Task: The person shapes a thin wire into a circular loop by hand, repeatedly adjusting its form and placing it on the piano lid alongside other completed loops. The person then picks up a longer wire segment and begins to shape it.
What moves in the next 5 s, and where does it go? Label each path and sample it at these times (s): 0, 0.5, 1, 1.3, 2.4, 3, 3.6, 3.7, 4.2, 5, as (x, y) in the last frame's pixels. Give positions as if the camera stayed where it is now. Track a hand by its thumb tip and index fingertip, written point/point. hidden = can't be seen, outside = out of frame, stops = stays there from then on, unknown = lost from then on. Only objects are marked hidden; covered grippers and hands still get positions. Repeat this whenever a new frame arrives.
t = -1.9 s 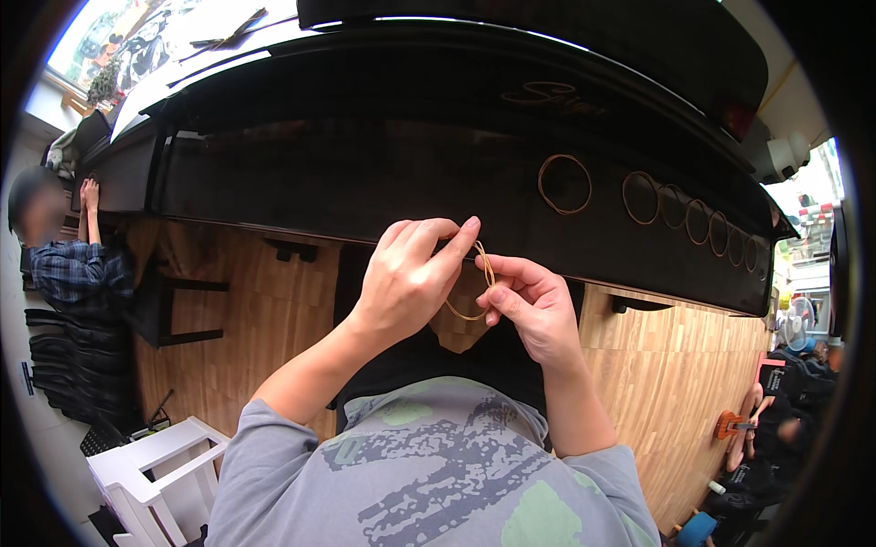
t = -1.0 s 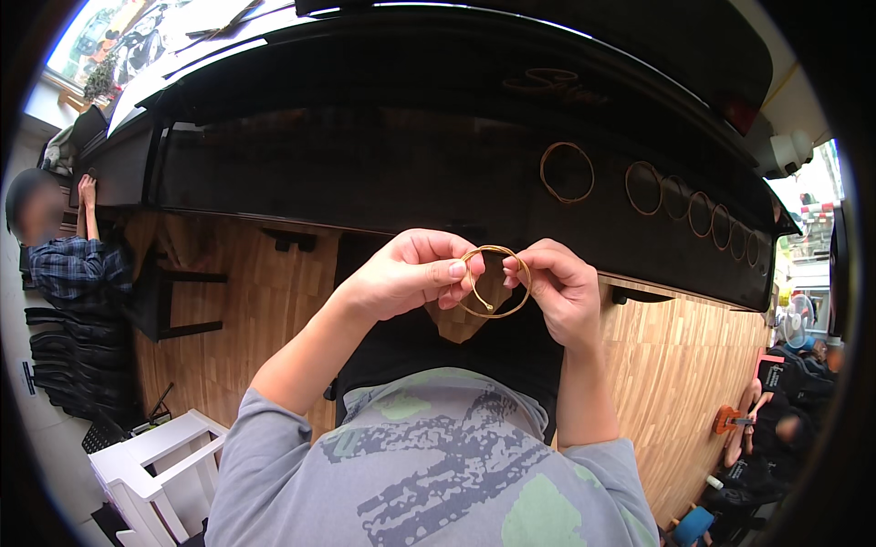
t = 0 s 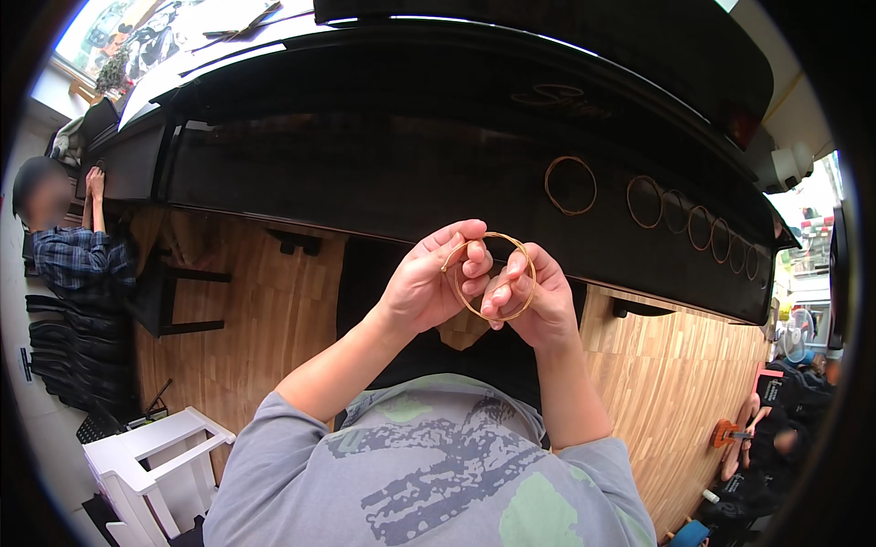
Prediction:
coiled golden wire string: (493, 276) (498, 279) (507, 279) (499, 277) (488, 285) (493, 252) (494, 267) (494, 267) (480, 284) (485, 286)
left hand: (453, 244)/(485, 212) (454, 278)/(480, 234) (469, 280)/(487, 244) (463, 278)/(479, 242) (452, 257)/(456, 217) (463, 261)/(452, 210) (458, 243)/(461, 220) (465, 245)/(480, 244) (473, 245)/(480, 253) (477, 265)/(484, 255)
right hand: (526, 273)/(516, 271) (521, 269)/(505, 271) (502, 272)/(503, 258) (500, 269)/(515, 243) (511, 269)/(511, 244) (532, 240)/(523, 231) (544, 248)/(534, 240) (542, 248)/(528, 238) (511, 256)/(504, 231) (516, 277)/(508, 269)

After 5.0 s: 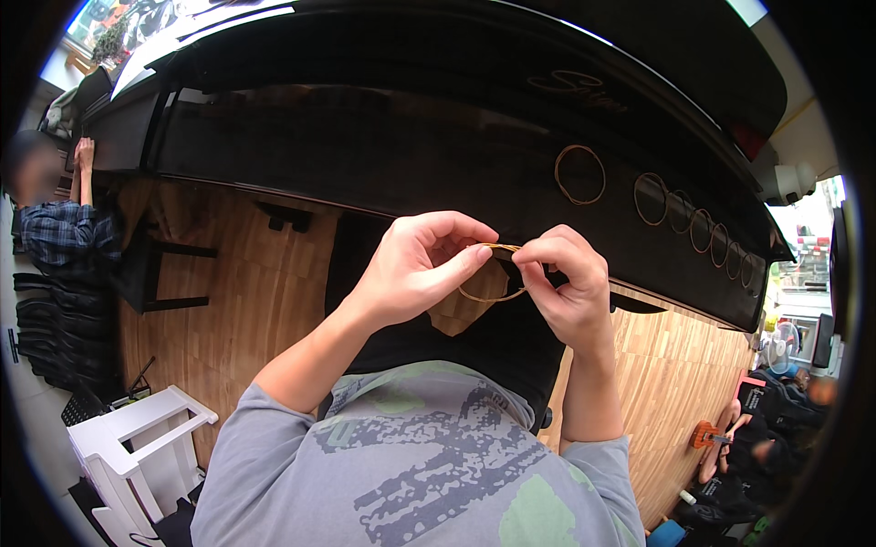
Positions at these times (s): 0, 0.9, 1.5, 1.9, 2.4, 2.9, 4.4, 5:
coiled golden wire string: (491, 271) (496, 257) (487, 253) (494, 265) (493, 280) (504, 279) (494, 255) (490, 246)
left hand: (485, 248)/(492, 239) (477, 244)/(484, 216) (460, 222)/(479, 209) (459, 222)/(483, 216) (473, 228)/(490, 226) (490, 247)/(498, 242) (456, 222)/(457, 222) (474, 238)/(479, 208)
right hand: (524, 264)/(518, 255) (528, 254)/(521, 238) (558, 247)/(557, 191) (558, 224)/(548, 184) (522, 240)/(506, 222) (533, 243)/(525, 227) (524, 254)/(509, 242) (514, 256)/(505, 240)

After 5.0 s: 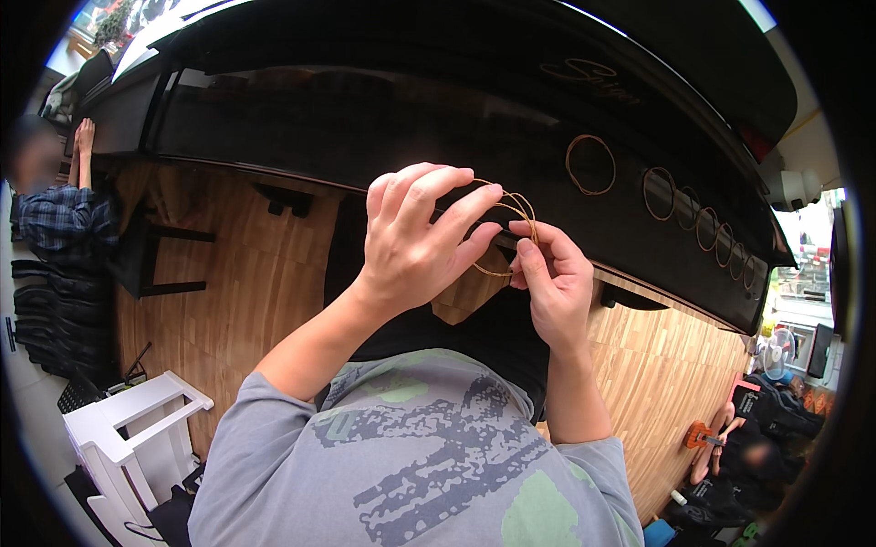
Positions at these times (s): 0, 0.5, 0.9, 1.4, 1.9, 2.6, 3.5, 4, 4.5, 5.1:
coiled golden wire string: (498, 231) (495, 235) (493, 244) (492, 242) (498, 243) (482, 233) (494, 239) (482, 236) (486, 252) (504, 255)
left hand: (481, 223)/(489, 191) (479, 213)/(481, 201) (479, 232)/(476, 229) (473, 226)/(470, 228) (482, 226)/(475, 220) (466, 206)/(453, 205) (480, 227)/(484, 215) (466, 210)/(468, 197) (491, 236)/(485, 219) (498, 239)/(494, 216)
right hand: (522, 242)/(513, 226) (520, 243)/(511, 224) (520, 240)/(513, 215) (518, 244)/(509, 217) (523, 240)/(537, 219) (506, 265)/(505, 252) (561, 227)/(557, 206) (538, 246)/(526, 240) (512, 237)/(508, 219) (529, 241)/(531, 222)

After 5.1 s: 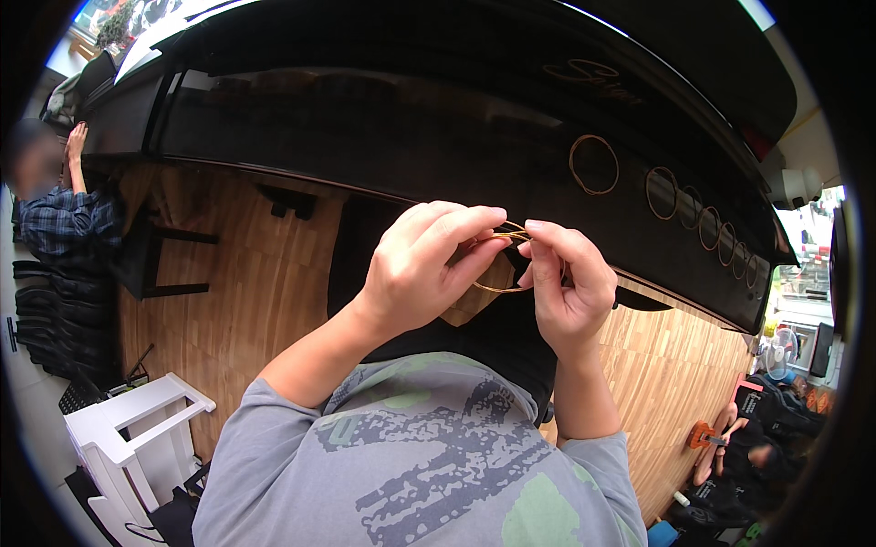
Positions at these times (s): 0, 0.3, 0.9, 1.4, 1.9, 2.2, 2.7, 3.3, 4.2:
coiled golden wire string: (504, 257) (501, 268) (506, 262) (526, 276) (519, 269) (522, 277) (527, 311) (520, 268) (510, 233)
left hand: (498, 241)/(494, 217) (499, 261)/(497, 256) (505, 247)/(498, 237) (488, 232)/(497, 248) (497, 254)/(492, 226) (494, 277)/(501, 256) (523, 292)/(525, 298) (490, 231)/(503, 237) (480, 182)/(486, 181)
right hand: (530, 243)/(531, 224) (533, 259)/(534, 231) (537, 245)/(534, 224) (538, 233)/(537, 219) (550, 242)/(554, 226) (542, 274)/(548, 264) (516, 314)/(527, 309) (536, 271)/(547, 257) (541, 221)/(545, 199)

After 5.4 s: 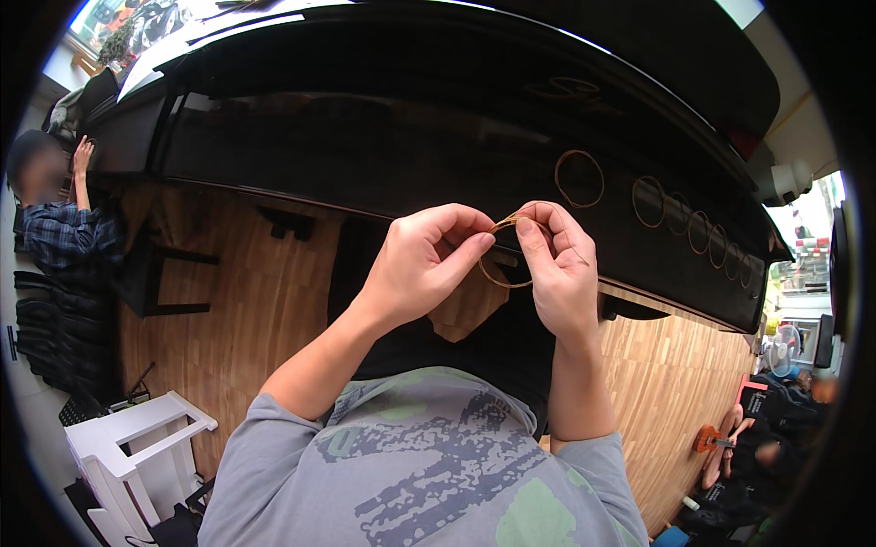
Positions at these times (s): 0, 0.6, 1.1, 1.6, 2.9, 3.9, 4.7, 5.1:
coiled golden wire string: (509, 252) (500, 258) (492, 253) (490, 257) (474, 253) (464, 256) (466, 258) (464, 248)
left hand: (490, 243)/(491, 230) (483, 256)/(489, 224) (474, 234)/(475, 224) (463, 235)/(471, 234) (459, 224)/(459, 219) (462, 231)/(463, 207) (467, 230)/(465, 196) (471, 235)/(481, 207)
right hand: (524, 219)/(518, 219) (519, 220)/(511, 218) (512, 223)/(508, 217) (512, 229)/(507, 222) (525, 241)/(519, 234) (496, 259)/(497, 217) (499, 266)/(498, 265) (498, 263)/(478, 262)

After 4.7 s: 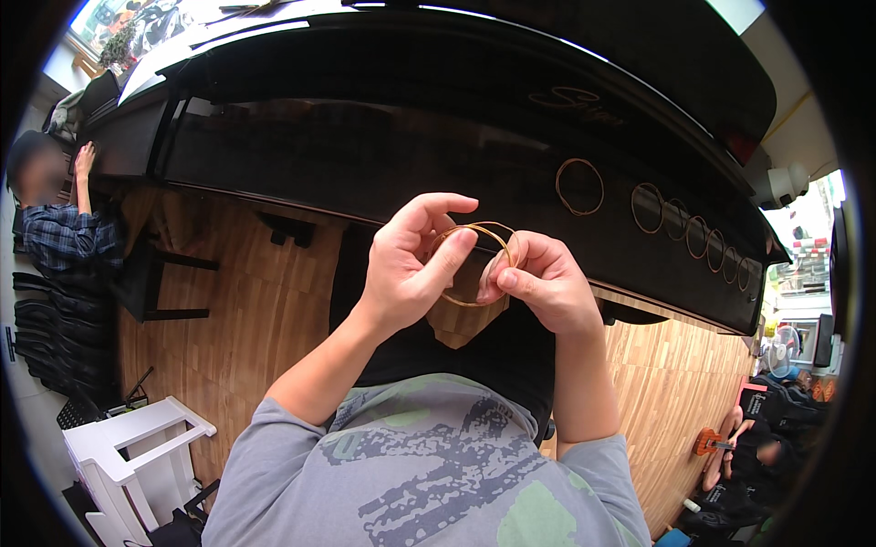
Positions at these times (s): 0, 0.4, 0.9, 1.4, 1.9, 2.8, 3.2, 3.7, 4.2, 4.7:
coiled golden wire string: (471, 265) (469, 256) (462, 248) (463, 256) (465, 258) (489, 251) (499, 280) (494, 290) (489, 292) (487, 264)
left hand: (472, 238)/(471, 205) (476, 243)/(486, 216) (458, 209)/(469, 211) (470, 221)/(470, 216) (462, 233)/(467, 229) (491, 229)/(493, 226) (499, 273)/(502, 267) (497, 283)/(497, 279) (495, 272)/(493, 272) (472, 246)/(473, 227)
right hand: (503, 274)/(503, 273) (502, 271)/(482, 269) (499, 269)/(480, 255) (495, 282)/(484, 279) (497, 270)/(495, 268) (512, 244)/(510, 225) (534, 255)/(513, 270) (508, 297)/(508, 295) (508, 294)/(513, 289) (514, 259)/(520, 259)

